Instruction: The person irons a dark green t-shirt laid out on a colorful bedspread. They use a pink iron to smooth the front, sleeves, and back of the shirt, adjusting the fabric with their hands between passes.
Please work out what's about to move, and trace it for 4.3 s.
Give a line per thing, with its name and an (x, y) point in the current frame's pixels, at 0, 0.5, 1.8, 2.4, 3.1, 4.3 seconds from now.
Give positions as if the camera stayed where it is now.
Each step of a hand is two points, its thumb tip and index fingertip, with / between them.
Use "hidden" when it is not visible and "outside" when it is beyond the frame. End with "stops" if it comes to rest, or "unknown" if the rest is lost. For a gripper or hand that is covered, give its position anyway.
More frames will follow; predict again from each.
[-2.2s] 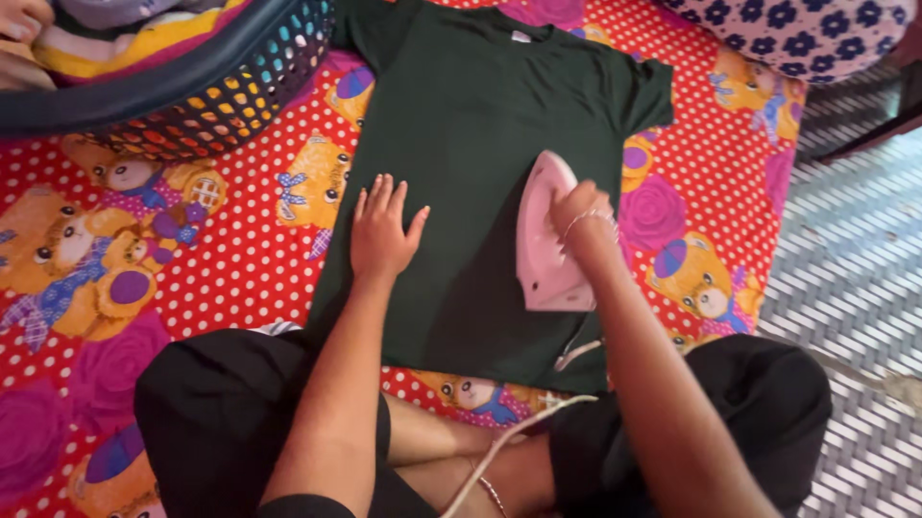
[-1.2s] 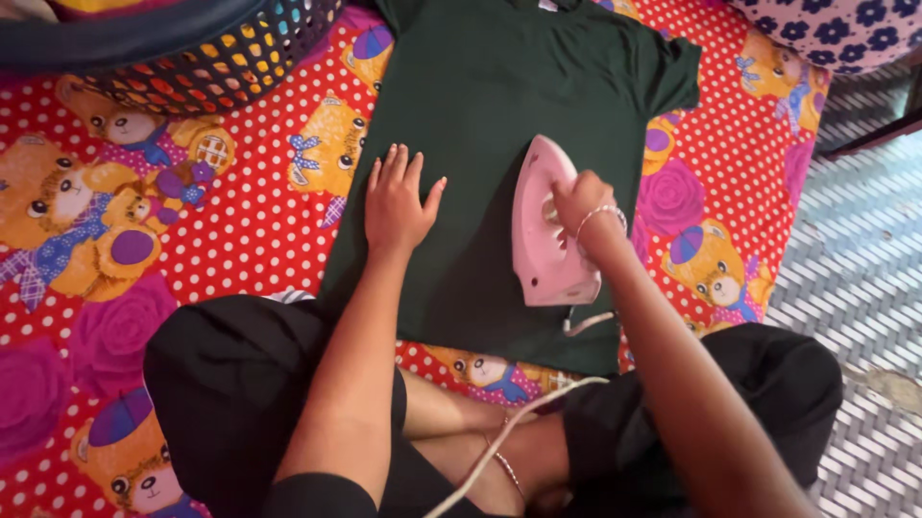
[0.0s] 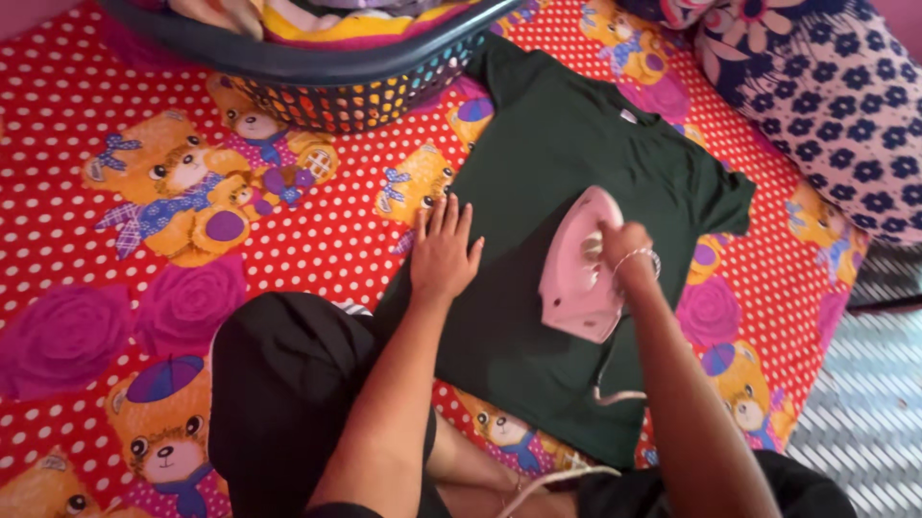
pink iron: (582, 270) (562, 249) (501, 253) (501, 216) (498, 182) (534, 239)
left hand: (481, 239)/(465, 204) (477, 244)/(467, 203) (434, 227)/(421, 211) (432, 232)/(419, 211) (426, 220)/(418, 204) (413, 275)/(393, 265)
right hand: (601, 220)/(608, 241) (581, 196)/(593, 210) (511, 193)/(536, 198) (512, 159)/(530, 178) (515, 127)/(520, 153) (522, 198)/(550, 189)

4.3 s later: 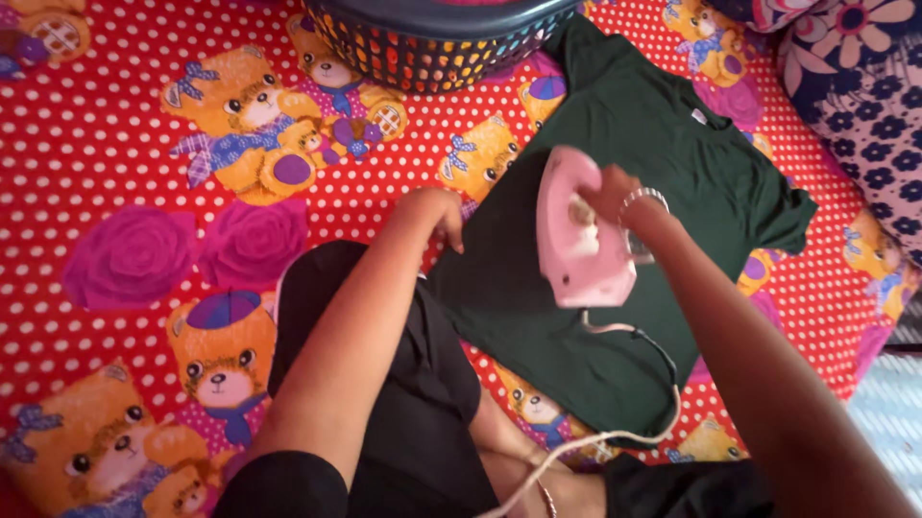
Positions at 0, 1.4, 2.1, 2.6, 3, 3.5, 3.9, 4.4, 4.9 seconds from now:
pink iron: (581, 233) (529, 298) (522, 334) (497, 319) (503, 333) (515, 337) (525, 320) (544, 304) (523, 233)
left hand: (457, 252)/(436, 240) (427, 263)/(415, 258) (402, 256)/(392, 241) (390, 207)/(388, 195) (426, 200)/(423, 198) (432, 215)/(418, 216) (423, 247)/(410, 230) (418, 244)/(410, 230) (425, 238)/(415, 228)
right hand: (577, 189)/(604, 184) (514, 269)/(533, 253) (513, 323)/(524, 296) (484, 308)/(493, 279) (500, 327)/(507, 295) (511, 321)/(526, 289) (519, 298)/(537, 279) (536, 275)/(555, 261) (507, 195)/(530, 185)

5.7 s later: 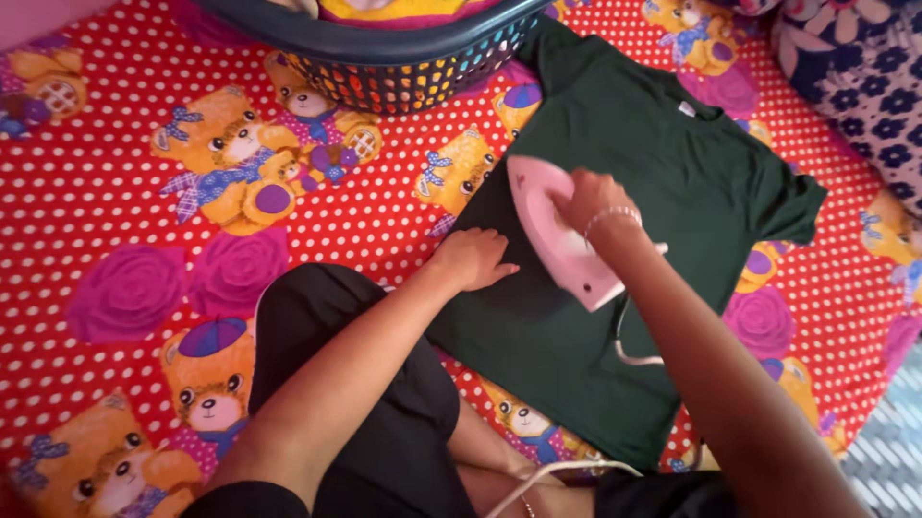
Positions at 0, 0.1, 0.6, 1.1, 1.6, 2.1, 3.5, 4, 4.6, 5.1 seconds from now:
pink iron: (562, 233) (567, 218) (641, 346) (662, 295) (669, 387) (704, 318) (631, 357) (667, 264) (619, 350) (645, 252)
left hand: (513, 270)/(493, 252) (512, 270)/(492, 252) (530, 248)/(490, 260) (531, 252)/(492, 258) (553, 266)/(542, 222) (548, 262)/(537, 224) (534, 253)/(522, 219) (534, 250)/(520, 218) (530, 251)/(518, 223) (526, 244)/(519, 217)
right hand: (550, 196)/(573, 184) (556, 182)/(581, 173) (658, 306)/(677, 325) (691, 247)/(709, 266) (699, 349)/(719, 369) (733, 279)/(744, 296) (650, 323)/(672, 328) (688, 221)/(706, 235) (637, 315)/(654, 324) (667, 213)/(679, 226)

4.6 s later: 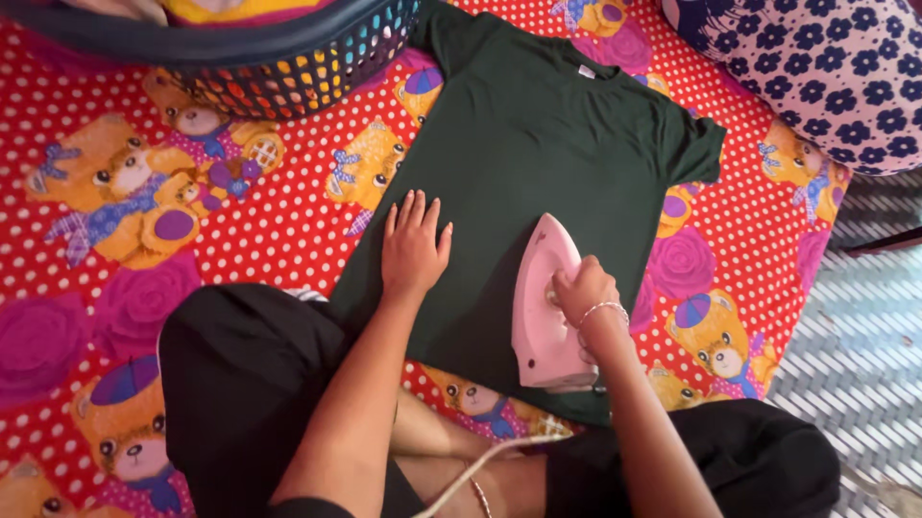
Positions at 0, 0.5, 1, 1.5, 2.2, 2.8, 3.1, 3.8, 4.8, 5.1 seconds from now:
pink iron: (550, 307) (564, 208) (539, 307) (560, 200) (540, 258) (521, 184) (471, 234) (484, 163) (481, 140) (495, 206)
left hand: (449, 225)/(433, 199) (445, 218)/(434, 193) (446, 226)/(433, 199) (446, 218)/(434, 190) (446, 222)/(430, 194) (439, 219)/(428, 189) (399, 230)/(401, 208) (397, 221)/(380, 204) (395, 193)/(390, 177) (444, 197)/(436, 170)
right hand: (560, 270)/(580, 276) (578, 167)/(593, 178) (549, 270)/(566, 274) (569, 157)/(586, 167) (546, 220)/(562, 226) (523, 136)/(541, 143) (474, 181)/(485, 196) (487, 106)/(512, 118) (490, 83)/(503, 101) (497, 156)/(524, 153)

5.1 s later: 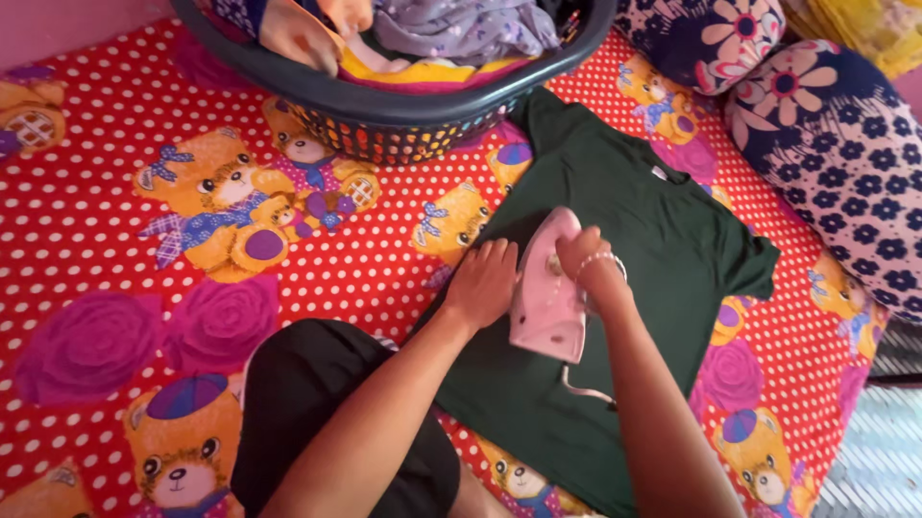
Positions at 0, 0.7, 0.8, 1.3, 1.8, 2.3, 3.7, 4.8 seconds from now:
pink iron: (550, 288) (607, 262) (622, 301) (656, 336) (708, 358) (720, 399) (784, 377) outside
left hand: (513, 275)/(510, 247) (519, 303)/(510, 258) (520, 303)/(512, 259) (536, 299)/(510, 256) (533, 297)/(515, 257) (558, 316)/(541, 273) (557, 318)/(545, 277) (550, 348)/(540, 304)
right hand: (564, 241)/(589, 242) (607, 214)/(628, 218) (616, 247)/(642, 249) (629, 294)/(648, 299) (684, 298)/(708, 312) (678, 347)/(692, 367) (738, 314)/(756, 331) (650, 358)/(690, 359)

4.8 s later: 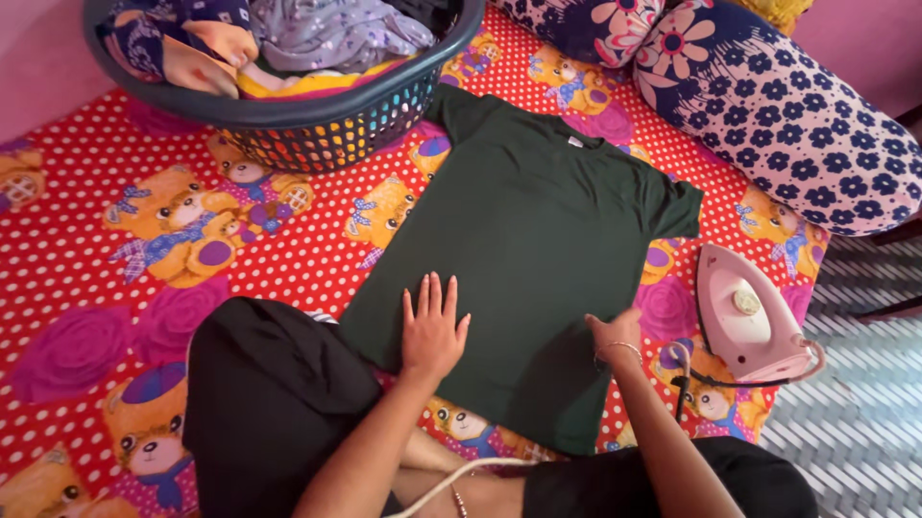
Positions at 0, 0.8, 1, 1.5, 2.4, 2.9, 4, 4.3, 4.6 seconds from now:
dark green t-shirt: (507, 262) (514, 255) (511, 254) (491, 238) (636, 275) (574, 158) (506, 198) (491, 209) (491, 208)
left hand: (467, 315)/(449, 276) (594, 379)/(594, 363) (561, 339)/(563, 333) (453, 346)/(465, 330) (408, 236)/(415, 241) (488, 28)/(467, 10) (322, 217)/(321, 219) (366, 206)/(356, 195) (534, 357)/(545, 339)
right hand: (587, 315)/(628, 310) (623, 328)/(615, 323) (628, 320)/(630, 309) (596, 279)/(603, 257) (860, 281)/(841, 266) (864, 110)/(851, 101) (582, 375)/(592, 367) (587, 334)/(586, 333) (618, 277)/(620, 285)

